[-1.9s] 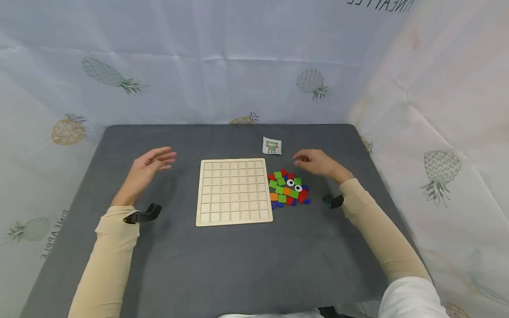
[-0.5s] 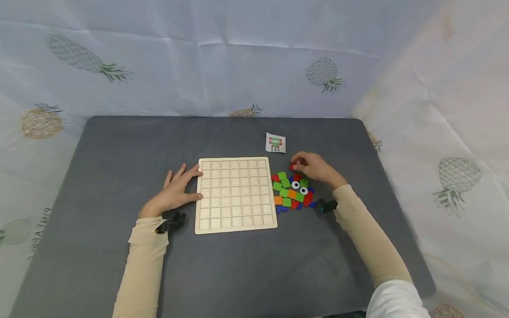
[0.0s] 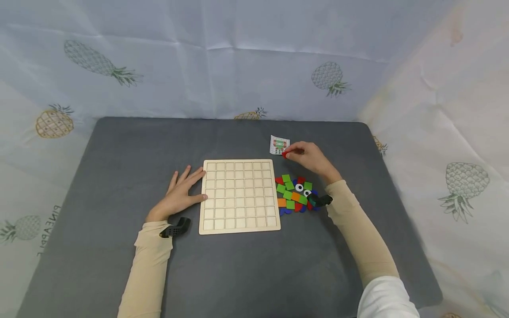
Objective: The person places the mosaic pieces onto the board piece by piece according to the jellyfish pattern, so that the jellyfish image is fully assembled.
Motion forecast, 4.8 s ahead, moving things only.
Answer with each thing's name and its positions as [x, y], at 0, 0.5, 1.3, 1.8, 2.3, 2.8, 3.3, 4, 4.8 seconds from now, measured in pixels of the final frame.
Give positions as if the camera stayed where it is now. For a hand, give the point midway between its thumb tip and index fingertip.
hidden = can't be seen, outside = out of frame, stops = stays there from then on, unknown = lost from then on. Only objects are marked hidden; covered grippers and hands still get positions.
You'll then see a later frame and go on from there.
red quarter-circle mosaic piece: [285, 154] [273, 156] [257, 173] stops
right hand: [287, 155] [275, 156] [259, 172] [259, 175] [259, 176] [264, 169] [285, 163] [286, 173] [285, 179]

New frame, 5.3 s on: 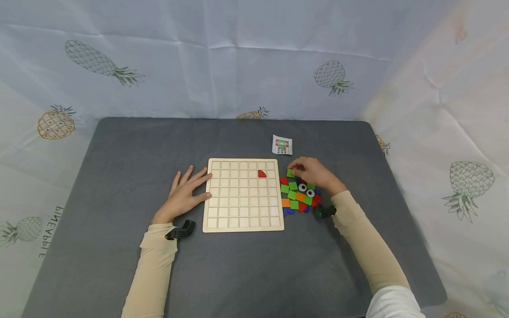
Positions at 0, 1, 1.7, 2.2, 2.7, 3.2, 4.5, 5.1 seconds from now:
green square mosaic piece: [290, 173] [267, 155] [255, 161] [252, 170] [253, 173] stops
right hand: [290, 172] [269, 153] [256, 159] [252, 167] [252, 171] [251, 171] [306, 174] [313, 186]

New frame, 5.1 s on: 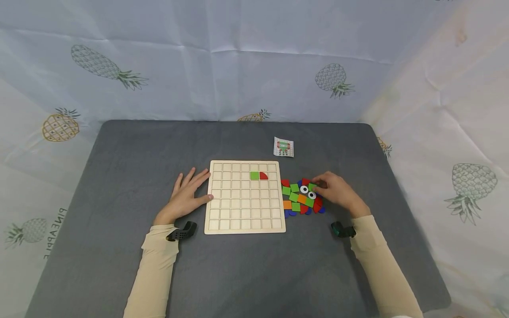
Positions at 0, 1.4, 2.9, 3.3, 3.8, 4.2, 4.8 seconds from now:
green square mosaic piece: [313, 187] [296, 157] [247, 165] [245, 173] stops
right hand: [314, 188] [300, 155] [248, 163] [245, 170] [244, 174] [244, 174] [265, 159]

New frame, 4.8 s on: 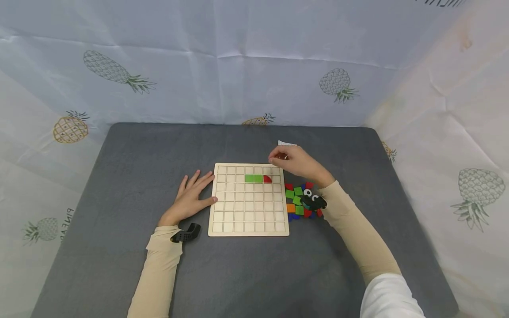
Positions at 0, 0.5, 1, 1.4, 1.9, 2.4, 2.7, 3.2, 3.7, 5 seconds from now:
green square mosaic piece: [298, 191] [298, 191] [298, 191] [298, 191] [298, 189] [295, 178] [291, 170] [278, 159] [259, 155] [240, 176]
right hand: [269, 161] [293, 172] [299, 189] [298, 192] [299, 190] [297, 179] [293, 170] [281, 159] [262, 154] [241, 175]

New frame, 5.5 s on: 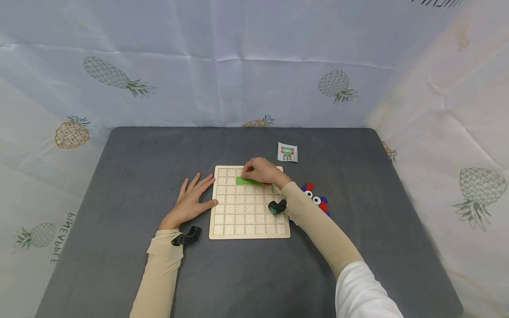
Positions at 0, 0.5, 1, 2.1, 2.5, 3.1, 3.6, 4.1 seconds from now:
red quarter-circle mosaic piece: [290, 189] [290, 189] [290, 189] [290, 188] [291, 187] [293, 184] [280, 166] [265, 160]
right hand: [241, 179] [244, 173] [264, 166] [289, 187] [290, 191] [291, 185] [283, 165] [266, 159]

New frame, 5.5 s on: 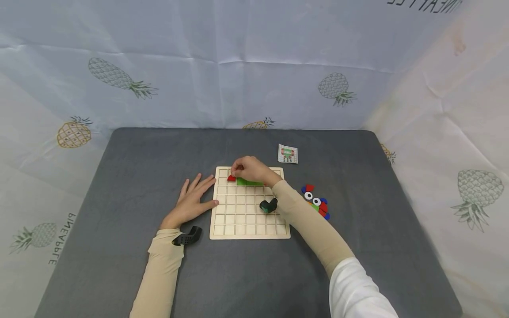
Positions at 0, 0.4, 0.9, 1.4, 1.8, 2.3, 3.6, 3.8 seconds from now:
right hand: [230, 176] [231, 179] [231, 180] [239, 170] [264, 168] [287, 168] [296, 194] [300, 199]

